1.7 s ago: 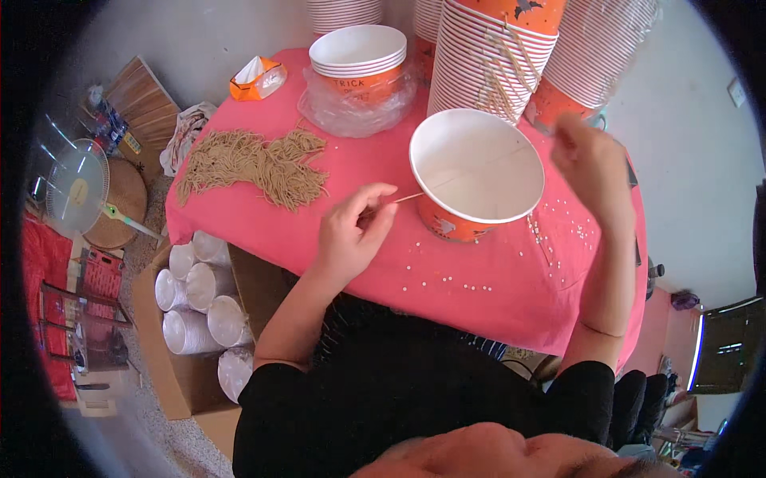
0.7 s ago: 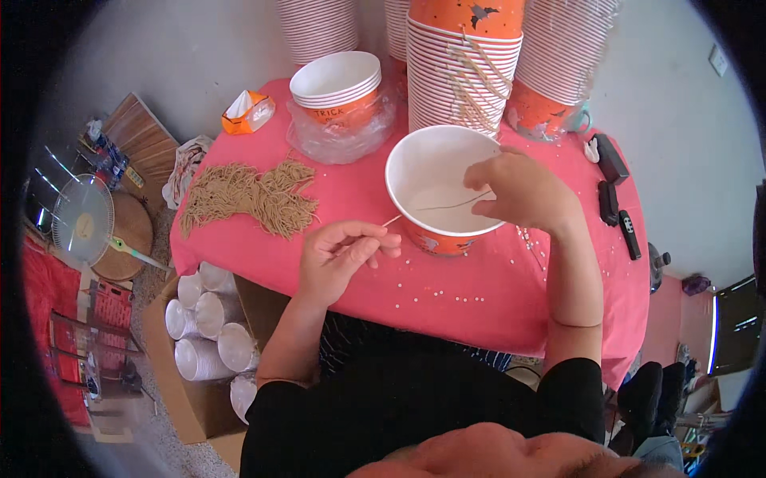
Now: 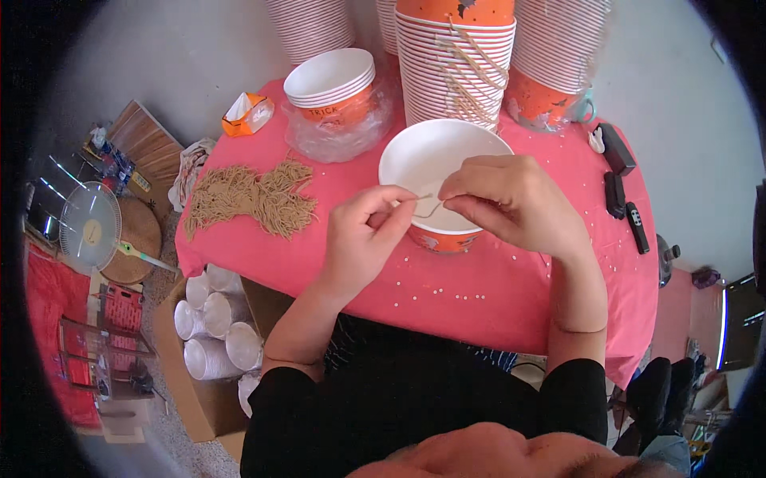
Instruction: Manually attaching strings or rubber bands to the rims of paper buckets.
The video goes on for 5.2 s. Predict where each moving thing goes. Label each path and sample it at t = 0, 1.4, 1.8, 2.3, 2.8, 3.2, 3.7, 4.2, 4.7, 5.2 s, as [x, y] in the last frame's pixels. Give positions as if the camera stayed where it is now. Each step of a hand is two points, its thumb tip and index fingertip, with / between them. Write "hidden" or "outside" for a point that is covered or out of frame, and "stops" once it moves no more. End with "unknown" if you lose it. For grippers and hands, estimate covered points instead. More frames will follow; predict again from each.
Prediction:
piece of tan twine: [429, 215] [436, 216] [441, 241] [444, 242] [428, 259] [427, 263] [437, 267] [430, 251] [411, 235] [406, 228]
left hand: [407, 208]/[407, 201] [400, 225]/[405, 222] [405, 225]/[410, 220] [415, 228]/[411, 223] [407, 230]/[403, 227] [412, 246]/[411, 240] [391, 224]/[392, 219] [385, 221]/[391, 219] [381, 217]/[390, 218] [393, 227]/[398, 221]
right hand: [457, 205]/[455, 197] [445, 207]/[448, 198] [430, 221]/[431, 209] [425, 229]/[427, 215] [421, 230]/[423, 224] [422, 248]/[432, 245] [406, 240]/[408, 223] [412, 230]/[403, 216] [412, 228]/[404, 212] [415, 226]/[413, 215]

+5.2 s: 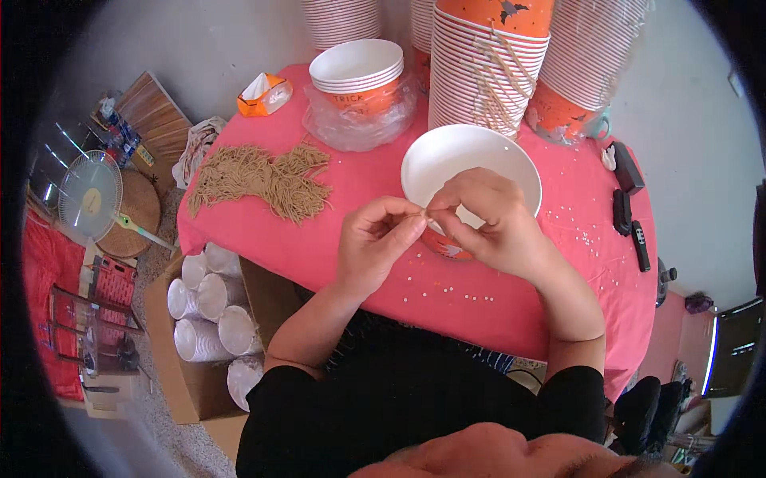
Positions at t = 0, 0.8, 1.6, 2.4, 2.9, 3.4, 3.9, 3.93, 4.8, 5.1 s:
orange paper bucket with white interior: [468, 180] [468, 180] [468, 180] [473, 193] [479, 190] [476, 191] [467, 196] stops
piece of tan twine: [431, 222] [440, 197] [440, 216] [493, 194] [478, 161] [486, 160] [467, 181] [465, 182] [442, 187] [455, 187]
left hand: [418, 220]/[422, 215] [407, 226]/[414, 220] [429, 220]/[429, 215] [442, 240]/[437, 234] [375, 186]/[380, 171] [439, 230]/[435, 189] [449, 265]/[471, 225] [457, 267]/[479, 226] [427, 253]/[429, 249] [436, 251]/[436, 247]
right hand: [441, 220]/[442, 210] [466, 202]/[473, 191] [464, 227]/[453, 201] [546, 167]/[547, 148] [550, 159]/[551, 143] [538, 186]/[538, 178] [494, 230]/[485, 225] [492, 232]/[483, 227] [493, 217]/[477, 185] [459, 256]/[443, 233]

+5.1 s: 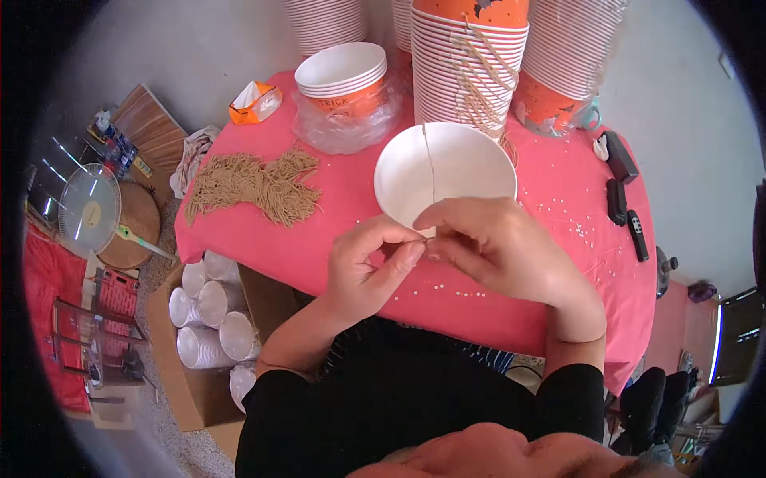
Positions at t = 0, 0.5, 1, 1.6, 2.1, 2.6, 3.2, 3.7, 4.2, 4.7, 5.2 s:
orange paper bucket with white interior: [445, 188] [444, 188] [446, 179] [459, 171] [465, 174] [463, 174] [464, 175] [460, 177] [459, 185] [462, 184] [455, 185]
piece of tan twine: [433, 182] [433, 185] [446, 171] [456, 160] [465, 163] [466, 162] [466, 164] [468, 162] [472, 164] [477, 164] [440, 224]
left hand: [418, 247]/[419, 243] [437, 252]/[442, 238] [421, 230]/[425, 215] [411, 255]/[423, 241] [412, 258]/[425, 243] [413, 258]/[423, 243] [413, 258]/[424, 243] [417, 248]/[423, 236] [425, 237]/[423, 228] [437, 239]/[432, 233] [344, 202]/[348, 191]
right hand: [440, 251]/[422, 228] [476, 204]/[472, 197] [466, 216]/[461, 212] [457, 242]/[466, 240] [460, 246]/[467, 243] [460, 243]/[461, 240] [451, 250]/[461, 245] [453, 247]/[448, 240] [451, 232]/[447, 234] [450, 233]/[445, 232] [467, 205]/[458, 202]

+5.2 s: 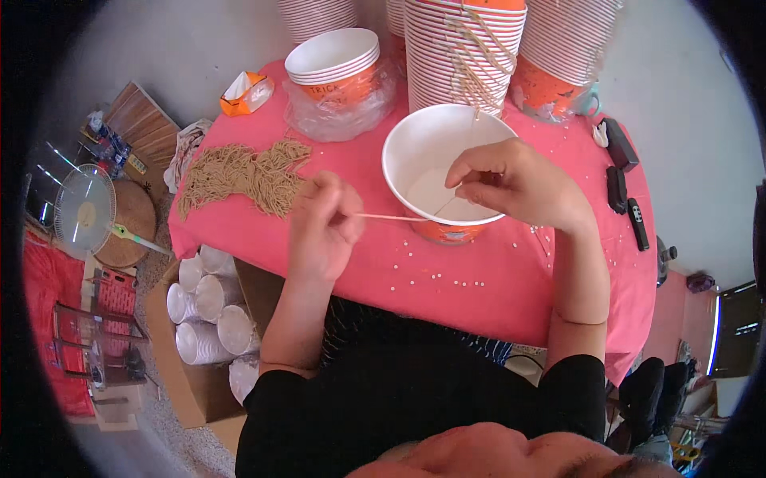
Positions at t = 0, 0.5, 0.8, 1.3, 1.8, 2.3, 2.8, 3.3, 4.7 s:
piece of tan twine: [436, 214] [423, 250] [426, 224] [442, 220] [417, 207] [416, 215] [439, 189] [419, 215] [424, 208]
left hand: [335, 193]/[339, 181] [407, 218]/[405, 184] [407, 220]/[414, 216] [436, 229]/[437, 219] [400, 203]/[409, 203] [405, 208]/[411, 208] [410, 212]/[416, 206] [410, 214]/[416, 209] [418, 213]/[423, 206]
right hand: [464, 194]/[455, 190] [433, 229]/[425, 222] [450, 205]/[448, 201] [446, 208]/[432, 204] [442, 208]/[433, 195] [431, 212]/[432, 200] [469, 184]/[473, 176] [437, 215]/[437, 209] [437, 214]/[431, 205]

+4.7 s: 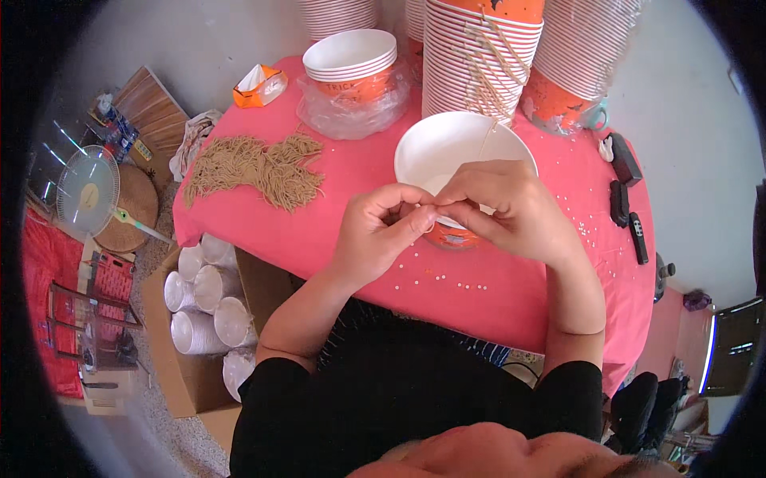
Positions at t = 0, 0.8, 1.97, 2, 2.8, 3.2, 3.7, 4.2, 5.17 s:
piece of tan twine: [436, 207] [441, 198] [429, 208] [430, 208] [433, 217] [424, 208] [412, 195] stops
left hand: [428, 211]/[434, 204] [407, 206]/[410, 202] [425, 214]/[424, 209] [425, 214]/[423, 209] [426, 219]/[426, 207] [416, 209]/[419, 203] [405, 196]/[404, 193] [410, 201]/[404, 191] [395, 188]/[403, 193]
right hand: [448, 212]/[444, 203] [468, 200]/[479, 192] [434, 209]/[452, 211] [433, 210]/[452, 211] [431, 211]/[443, 208] [428, 201]/[444, 195] [427, 207]/[424, 191] [432, 211]/[426, 197] [428, 203]/[422, 191]

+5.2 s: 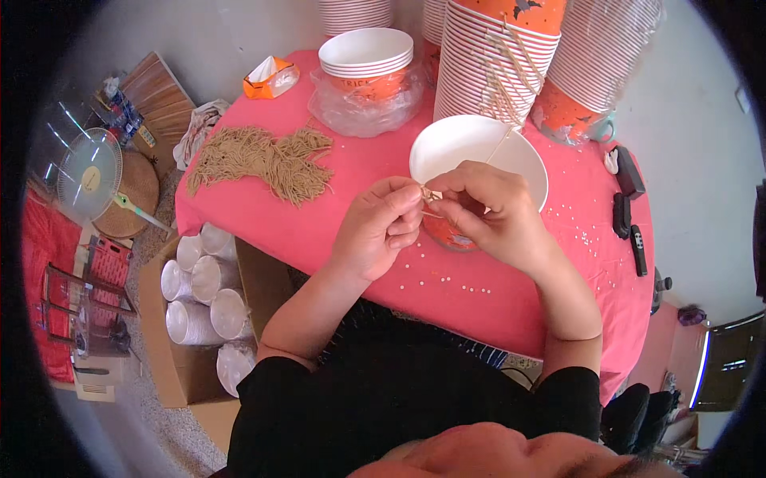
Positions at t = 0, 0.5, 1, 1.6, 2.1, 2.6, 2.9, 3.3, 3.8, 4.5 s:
piece of tan twine: [429, 198] [433, 195] [435, 196] [443, 198] [440, 201] [444, 200] [447, 201] [449, 215] [446, 207] [444, 204]
left hand: [410, 188]/[417, 193] [422, 208]/[430, 193] [425, 205]/[428, 192] [425, 205]/[429, 195] [420, 196]/[423, 192] [415, 199]/[417, 194] [416, 201]/[417, 190] [448, 224]/[445, 203] [435, 212]/[436, 205] [429, 212]/[430, 206]
right hand: [441, 204]/[437, 192] [446, 202]/[448, 192] [447, 207]/[452, 193] [455, 206]/[460, 194] [462, 214]/[464, 205] [472, 212]/[467, 200] [471, 210]/[473, 196] [467, 229]/[470, 212] [462, 226]/[466, 205] [463, 222]/[466, 200]

